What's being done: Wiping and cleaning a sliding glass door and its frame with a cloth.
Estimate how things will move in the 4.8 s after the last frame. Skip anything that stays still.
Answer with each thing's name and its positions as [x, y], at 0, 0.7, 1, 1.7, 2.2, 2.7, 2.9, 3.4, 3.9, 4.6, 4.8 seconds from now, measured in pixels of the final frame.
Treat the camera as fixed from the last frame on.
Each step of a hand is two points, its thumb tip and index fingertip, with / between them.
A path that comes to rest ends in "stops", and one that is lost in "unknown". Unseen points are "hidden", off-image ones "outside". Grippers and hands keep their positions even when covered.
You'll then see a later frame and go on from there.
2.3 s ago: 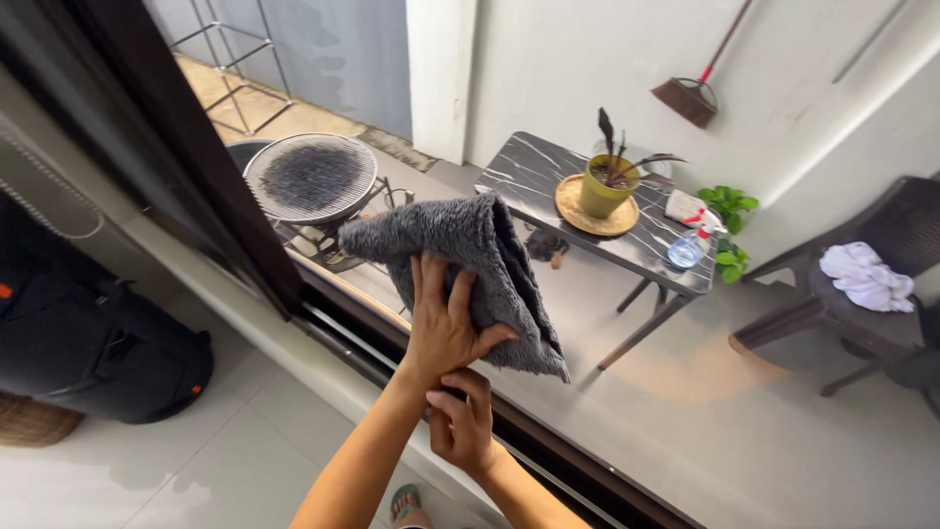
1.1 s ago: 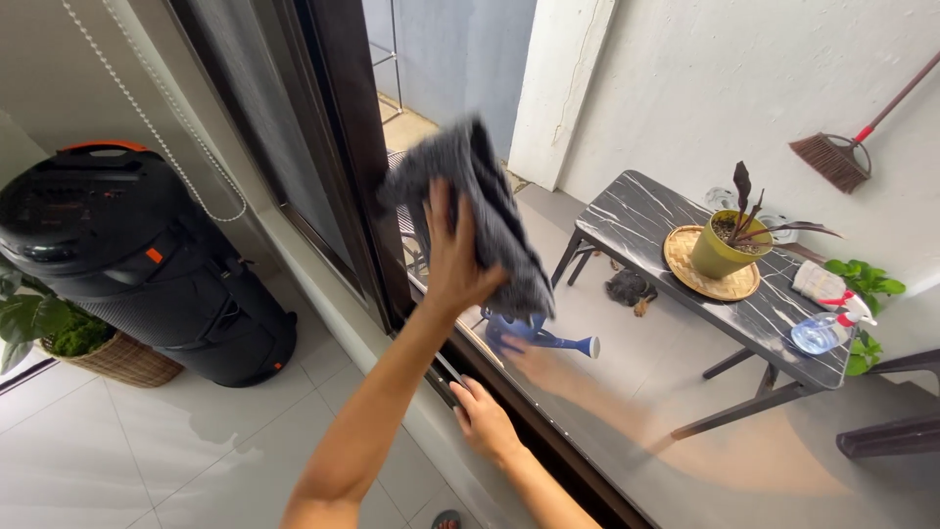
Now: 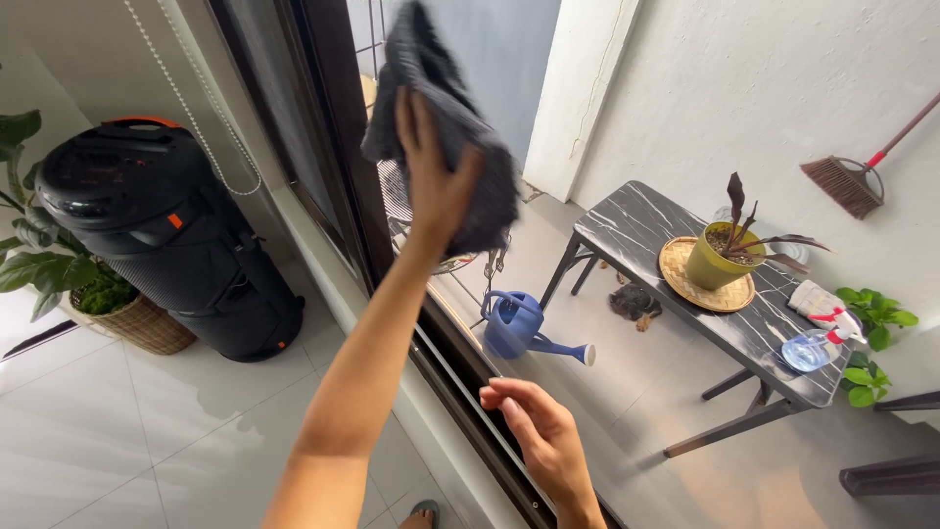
gray fluffy cloth: [441, 140] [535, 274] [427, 169] [526, 249] [450, 263] [552, 278] [518, 209] [467, 224] [529, 317] [436, 240] [435, 241]
left hand: [482, 143]/[417, 85] [591, 342]/[544, 241] [449, 158]/[402, 122] [593, 300]/[520, 213] [463, 255]/[426, 229] [620, 333]/[559, 250] [590, 256]/[522, 170] [484, 214]/[433, 192] [598, 353]/[528, 282] [455, 228]/[414, 199] [454, 239]/[418, 208]
right hand: [507, 405]/[493, 383] [537, 424]/[517, 404] [544, 417]/[526, 398] [539, 419]/[521, 398] [560, 407]/[546, 380] [574, 419]/[560, 389] [582, 418]/[568, 387] [571, 411]/[556, 382] [563, 417]/[547, 387] [516, 376]/[503, 351] [499, 354]/[487, 329]

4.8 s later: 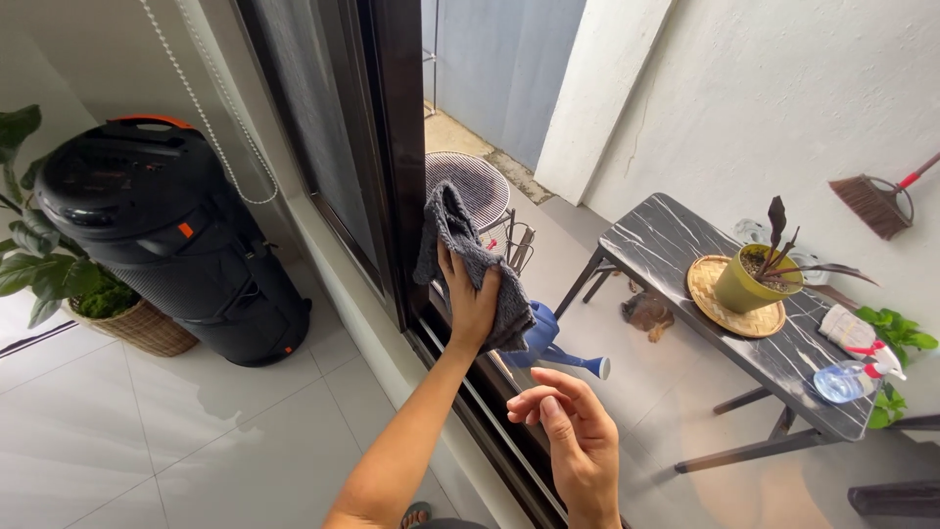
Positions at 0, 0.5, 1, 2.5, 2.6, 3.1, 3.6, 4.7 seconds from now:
gray fluffy cloth: [472, 267] [473, 276] [473, 275] [472, 276] [472, 275] [473, 276] [473, 275] [578, 340]
left hand: [492, 267]/[454, 232] [505, 287]/[463, 244] [507, 289]/[467, 245] [502, 290]/[466, 246] [501, 290]/[466, 246] [500, 291]/[466, 247] [501, 292]/[468, 247] [634, 388]/[609, 328]
right hand: [549, 400]/[536, 372] [521, 354]/[511, 332] [514, 347]/[505, 322] [523, 352]/[513, 327] [523, 351]/[513, 326] [522, 351]/[513, 327] [522, 352]/[513, 327] [605, 440]/[598, 405]

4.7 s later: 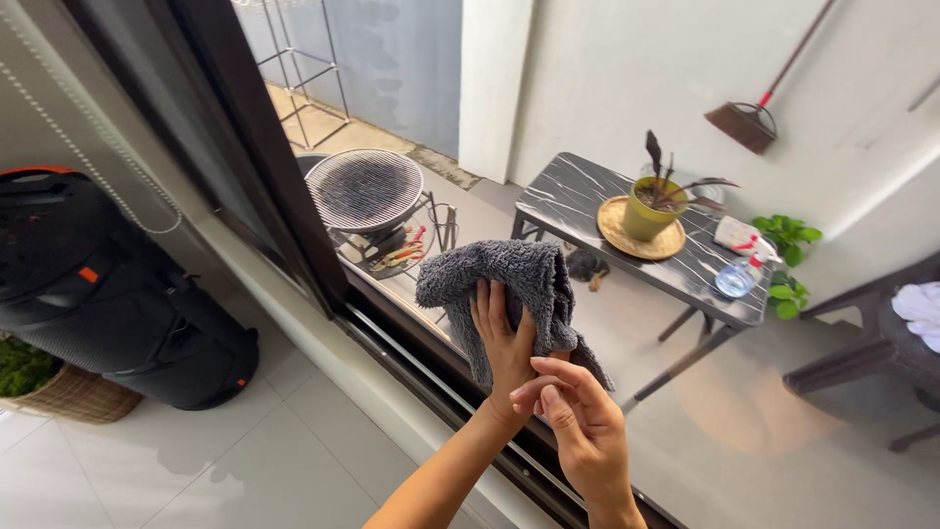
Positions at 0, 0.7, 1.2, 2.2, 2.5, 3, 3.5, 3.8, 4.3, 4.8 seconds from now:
gray fluffy cloth: [510, 306] [568, 346] [468, 200] [383, 195] [378, 207] [377, 221] [381, 229] [427, 261] [539, 327] [538, 331]
left hand: [570, 338]/[534, 287] [633, 378]/[593, 323] [524, 209]/[444, 151] [420, 197]/[352, 152] [421, 225]/[357, 175] [419, 244]/[370, 192] [423, 248]/[380, 199] [481, 286]/[430, 233] [612, 380]/[574, 317] [616, 382]/[550, 305]
right hand: [550, 392]/[537, 361] [635, 453]/[619, 420] [570, 437]/[553, 408] [439, 340]/[426, 314] [417, 331]/[404, 308] [406, 320]/[394, 295] [415, 330]/[403, 307] [453, 346]/[441, 320] [528, 413]/[515, 383] [556, 441]/[539, 408]

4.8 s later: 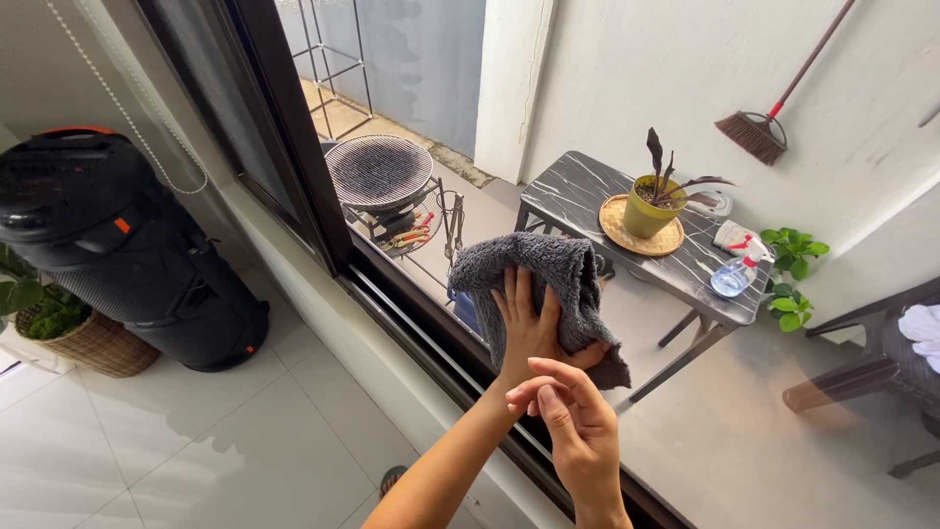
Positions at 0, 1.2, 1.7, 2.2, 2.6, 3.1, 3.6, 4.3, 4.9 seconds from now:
gray fluffy cloth: [536, 301] [392, 196] [391, 198] [407, 212] [487, 263] [531, 302] [543, 309] [448, 191] [448, 192]
dark-framed sliding screen panel: [228, 125] [228, 125] [228, 125] [228, 125] [228, 125] [228, 125] [228, 125] [226, 75] [254, 95]
left hand: [607, 353]/[549, 277] [430, 207]/[374, 159] [430, 212]/[372, 163] [443, 217]/[381, 180] [550, 297]/[474, 235] [543, 311]/[529, 272] [494, 279]/[499, 267] [336, 144]/[258, 106] [364, 154]/[288, 115]
right hand: [546, 390]/[532, 361] [439, 289]/[428, 267] [418, 273]/[412, 250] [445, 298]/[438, 276] [506, 341]/[499, 314] [553, 379]/[552, 356] [499, 336]/[510, 303] [391, 196]/[412, 156] [403, 201]/[402, 165]

